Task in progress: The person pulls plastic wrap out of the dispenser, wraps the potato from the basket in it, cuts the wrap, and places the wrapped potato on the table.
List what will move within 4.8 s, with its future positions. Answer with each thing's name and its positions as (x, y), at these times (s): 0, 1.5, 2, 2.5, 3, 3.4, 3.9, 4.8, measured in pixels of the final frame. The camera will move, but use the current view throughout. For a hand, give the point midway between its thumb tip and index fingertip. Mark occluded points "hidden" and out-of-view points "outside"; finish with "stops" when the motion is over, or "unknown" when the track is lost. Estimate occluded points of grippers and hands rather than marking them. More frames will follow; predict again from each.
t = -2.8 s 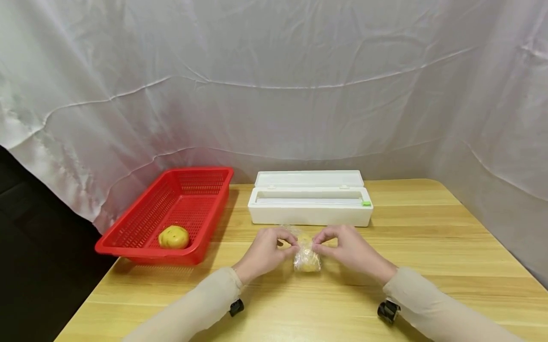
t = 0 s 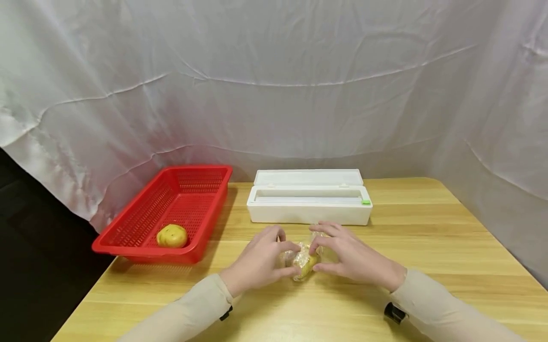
yellow potato in plastic wrap: (304, 261) (305, 254) (305, 251) stops
left hand: (301, 261) (295, 254) (297, 260) (309, 297) (309, 298) (307, 299) (303, 290) (298, 271)
right hand: (314, 263) (312, 255) (316, 257) (328, 284) (324, 293) (323, 287) (319, 287) (312, 274)

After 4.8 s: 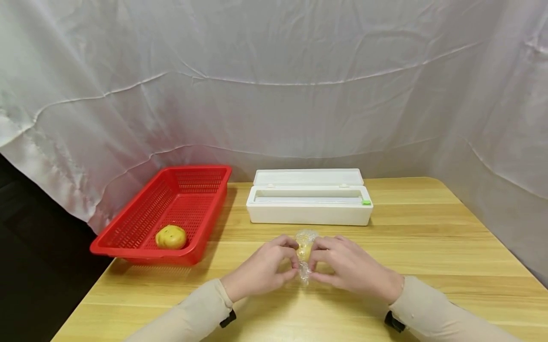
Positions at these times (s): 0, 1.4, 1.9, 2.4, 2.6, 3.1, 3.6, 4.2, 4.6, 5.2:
left hand: (298, 272) (295, 248) (298, 249) (299, 248) (299, 248) (299, 247) (301, 250) (301, 237) (306, 245) (306, 249)
right hand: (312, 275) (314, 251) (309, 248) (307, 253) (307, 251) (307, 244) (310, 241) (312, 238) stops

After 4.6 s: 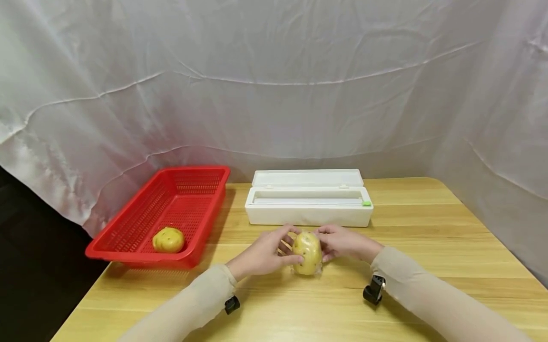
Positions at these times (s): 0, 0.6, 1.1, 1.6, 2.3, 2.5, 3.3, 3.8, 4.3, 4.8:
yellow potato in plastic wrap: (307, 254) (308, 258) (308, 256) (311, 256) (309, 257) (312, 256) (400, 238) (412, 205) stops
left hand: (305, 247) (306, 251) (307, 252) (312, 254) (299, 257) (294, 258) (269, 250) (261, 248) (258, 249) (254, 246)
right hand: (311, 238) (312, 236) (312, 250) (315, 254) (307, 255) (311, 255) (400, 234) (411, 202) stops

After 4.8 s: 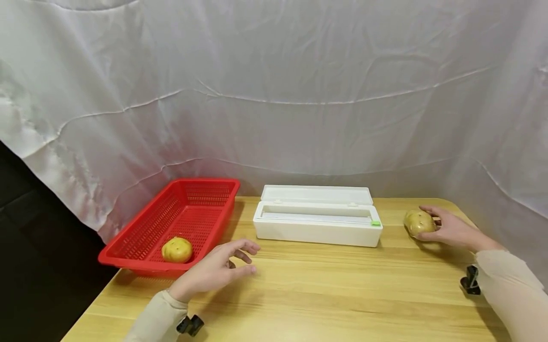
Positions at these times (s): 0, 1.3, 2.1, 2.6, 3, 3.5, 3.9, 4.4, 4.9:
yellow potato in plastic wrap: (420, 224) (406, 229) (409, 226) (412, 227) (412, 227) (412, 227) (406, 243) stops
left hand: (261, 260) (260, 246) (258, 248) (260, 251) (259, 250) (259, 250) (260, 240) (263, 225) (269, 215)
right hand: (421, 221) (402, 224) (415, 217) (408, 218) (406, 215) (401, 213) (395, 206) (379, 208) (369, 221)

